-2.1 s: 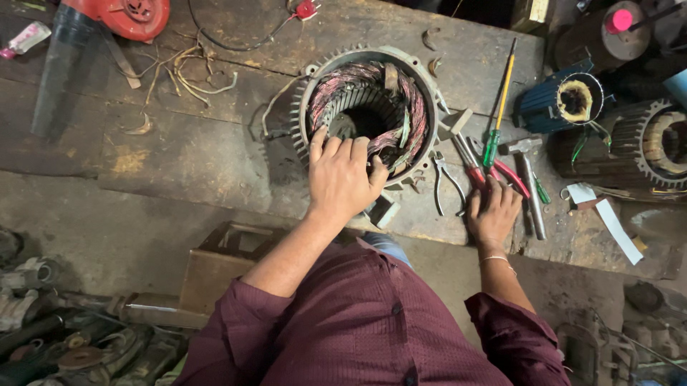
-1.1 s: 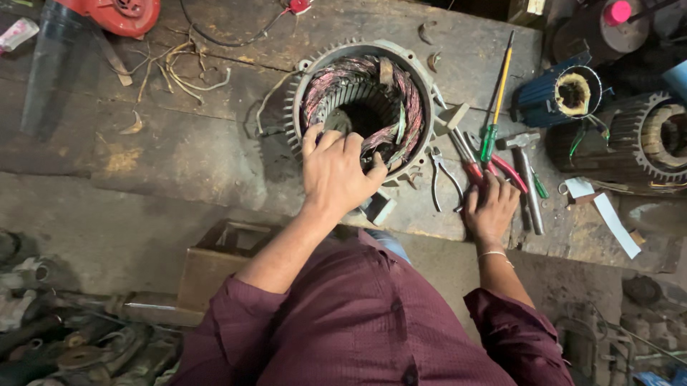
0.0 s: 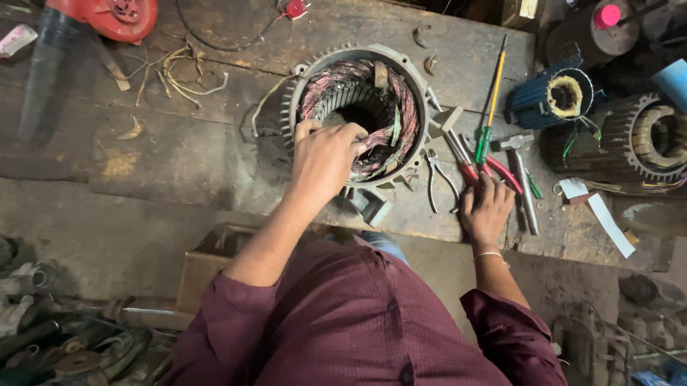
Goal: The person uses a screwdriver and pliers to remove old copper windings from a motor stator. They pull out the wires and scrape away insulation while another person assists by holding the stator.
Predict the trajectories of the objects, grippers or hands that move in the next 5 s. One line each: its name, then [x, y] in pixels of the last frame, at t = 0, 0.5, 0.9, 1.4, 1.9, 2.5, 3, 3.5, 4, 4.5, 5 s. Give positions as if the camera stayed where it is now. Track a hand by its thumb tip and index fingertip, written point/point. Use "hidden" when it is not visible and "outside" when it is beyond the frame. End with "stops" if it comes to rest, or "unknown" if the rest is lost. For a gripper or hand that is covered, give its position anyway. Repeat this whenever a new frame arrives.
copper winding bundle: [372, 138] [372, 137] [371, 134] [372, 135] [373, 134] [375, 135] [376, 133] [378, 138] [380, 128] [385, 128] [379, 127]
left hand: [364, 146]/[363, 137] [369, 153]/[365, 134] [372, 147]/[359, 135] [366, 137]/[360, 137] [364, 135]/[360, 136] [364, 135]/[360, 136] [367, 134]/[361, 135] [361, 131]/[362, 118] [374, 127]/[364, 130] [372, 139]/[375, 133] [372, 116]/[361, 120]

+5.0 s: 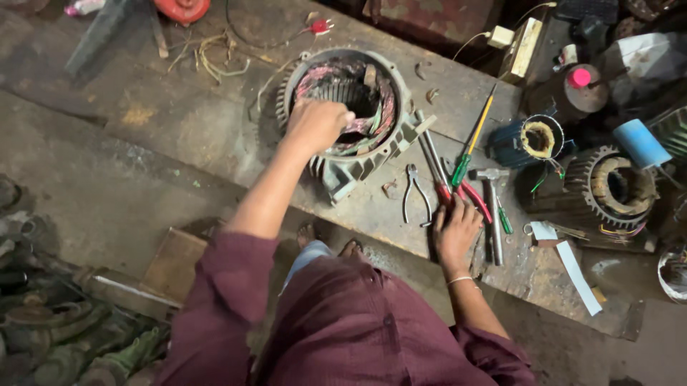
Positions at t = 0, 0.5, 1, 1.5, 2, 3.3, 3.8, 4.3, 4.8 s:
left hand: [352, 111]/[344, 116] [350, 114]/[344, 124] [347, 104]/[340, 112] [345, 113]/[341, 111] [345, 145]/[339, 123] [347, 141]/[342, 131] [342, 125]/[341, 113] [349, 110]/[346, 113] [342, 116]/[339, 111]
right hand: [443, 209]/[456, 195] [442, 210]/[455, 195] [445, 214]/[458, 199] [419, 194]/[424, 176] [354, 147]/[348, 122] [360, 144]/[356, 129] [366, 139]/[362, 130] [367, 128]/[365, 114] [356, 141]/[357, 122]

